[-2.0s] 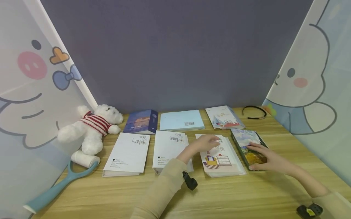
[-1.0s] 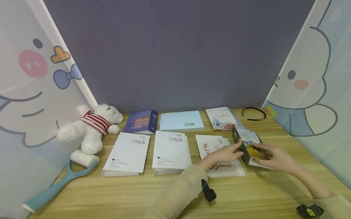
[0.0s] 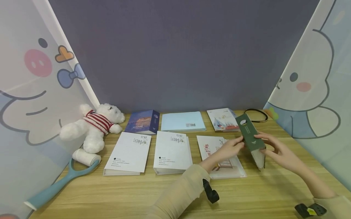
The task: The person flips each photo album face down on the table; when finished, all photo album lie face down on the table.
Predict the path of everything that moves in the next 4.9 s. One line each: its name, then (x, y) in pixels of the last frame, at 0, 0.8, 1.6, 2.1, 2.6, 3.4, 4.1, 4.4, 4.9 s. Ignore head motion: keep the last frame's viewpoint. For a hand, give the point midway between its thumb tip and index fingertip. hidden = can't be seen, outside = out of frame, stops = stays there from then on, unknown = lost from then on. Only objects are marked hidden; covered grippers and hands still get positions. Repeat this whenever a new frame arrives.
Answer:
landscape painting photo album: (252, 139) (258, 142) (261, 147) stops
left hand: (248, 140) (259, 152) (257, 159) (258, 162) (258, 162) (237, 146) (209, 145) (201, 143) (199, 142)
right hand: (262, 144) (277, 140) (284, 147) (279, 150) (279, 149) (257, 142) (232, 155) (231, 157) (226, 153)

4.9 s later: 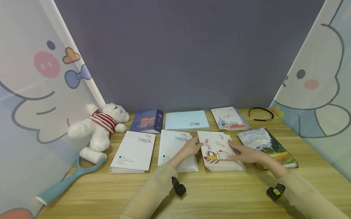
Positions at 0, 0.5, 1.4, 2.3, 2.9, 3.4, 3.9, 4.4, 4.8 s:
pink room-illustration photo album: (220, 150) (220, 149) (216, 145) (212, 138) (220, 139) (226, 142) (225, 148) stops
left hand: (203, 141) (206, 144) (203, 135) (206, 130) (213, 133) (219, 142) (214, 151) (212, 154) (211, 153)
right hand: (230, 152) (230, 153) (219, 148) (219, 135) (229, 132) (235, 133) (237, 142) (238, 146) (237, 150)

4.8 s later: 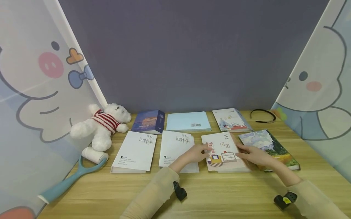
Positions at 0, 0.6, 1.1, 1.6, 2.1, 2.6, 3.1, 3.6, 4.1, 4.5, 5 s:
white photo album: (178, 151) (178, 151) (178, 151) (178, 151) (178, 151) (179, 152) (178, 151) (176, 149) (172, 148) (171, 146) (166, 144)
left hand: (213, 154) (212, 153) (208, 146) (184, 139) (164, 141) (164, 149) (163, 150) (159, 145) (155, 141) (155, 140) (157, 134)
right hand: (238, 151) (236, 149) (232, 143) (208, 141) (188, 149) (186, 156) (185, 156) (182, 154) (173, 154) (170, 149) (171, 142)

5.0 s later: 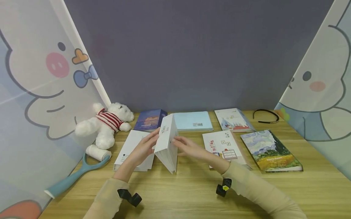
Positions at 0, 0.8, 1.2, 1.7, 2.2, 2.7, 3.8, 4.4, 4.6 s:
white photo album: (167, 142) (177, 142) (181, 147) (180, 150) stops
left hand: (158, 132) (168, 141) (173, 146) (169, 150) (168, 151) (171, 153) (158, 147) (127, 142) (122, 144)
right hand: (172, 140) (177, 135) (186, 138) (190, 144) (191, 148) (193, 146) (177, 139) (148, 145) (142, 152)

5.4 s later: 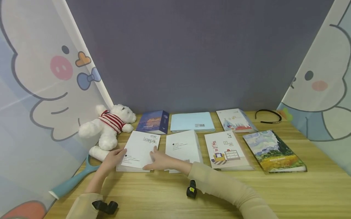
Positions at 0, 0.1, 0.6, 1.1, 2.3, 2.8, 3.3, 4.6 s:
white photo album: (139, 151) (138, 150) (135, 148) (135, 146) (144, 142) (146, 148) (143, 151) (142, 150)
left hand: (121, 151) (120, 149) (119, 145) (116, 138) (135, 144) (137, 153) (134, 157) (135, 150)
right hand: (144, 163) (143, 162) (140, 159) (133, 147) (147, 138) (152, 146) (148, 153) (156, 148)

